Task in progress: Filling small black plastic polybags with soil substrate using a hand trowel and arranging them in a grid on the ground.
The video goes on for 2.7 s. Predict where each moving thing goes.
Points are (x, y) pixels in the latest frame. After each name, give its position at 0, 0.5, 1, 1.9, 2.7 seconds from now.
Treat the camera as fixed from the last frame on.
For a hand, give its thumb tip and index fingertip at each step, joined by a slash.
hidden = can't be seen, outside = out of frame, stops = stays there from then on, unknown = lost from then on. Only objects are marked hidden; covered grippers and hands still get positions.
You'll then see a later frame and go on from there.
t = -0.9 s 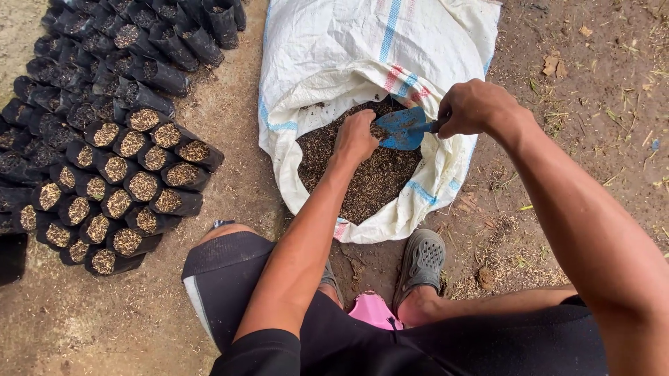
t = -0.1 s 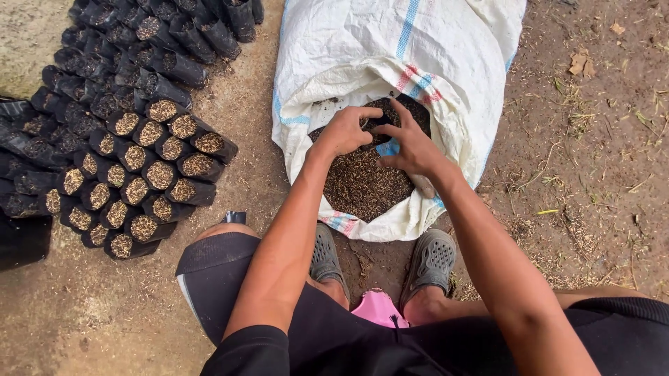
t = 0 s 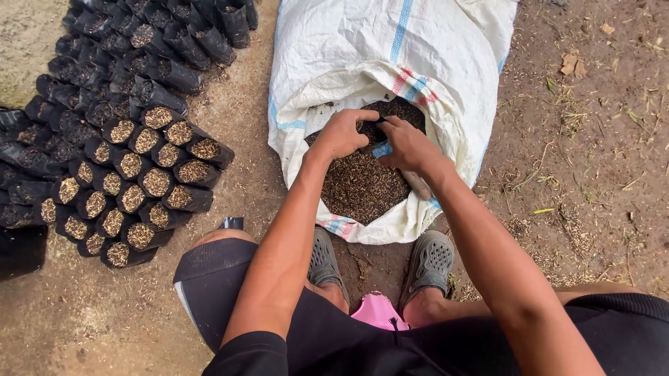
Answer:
small black plastic polybag: (372, 129) (368, 128) (374, 135) (380, 145) (383, 136)
left hand: (359, 137)/(382, 113) (352, 138)/(371, 115) (356, 144)/(374, 121) (372, 152)/(383, 128) (373, 146)/(385, 120)
right hand: (378, 161)/(376, 126) (418, 120)/(409, 117) (385, 126)/(385, 130) (495, 127)/(494, 129) (548, 149)/(552, 140)

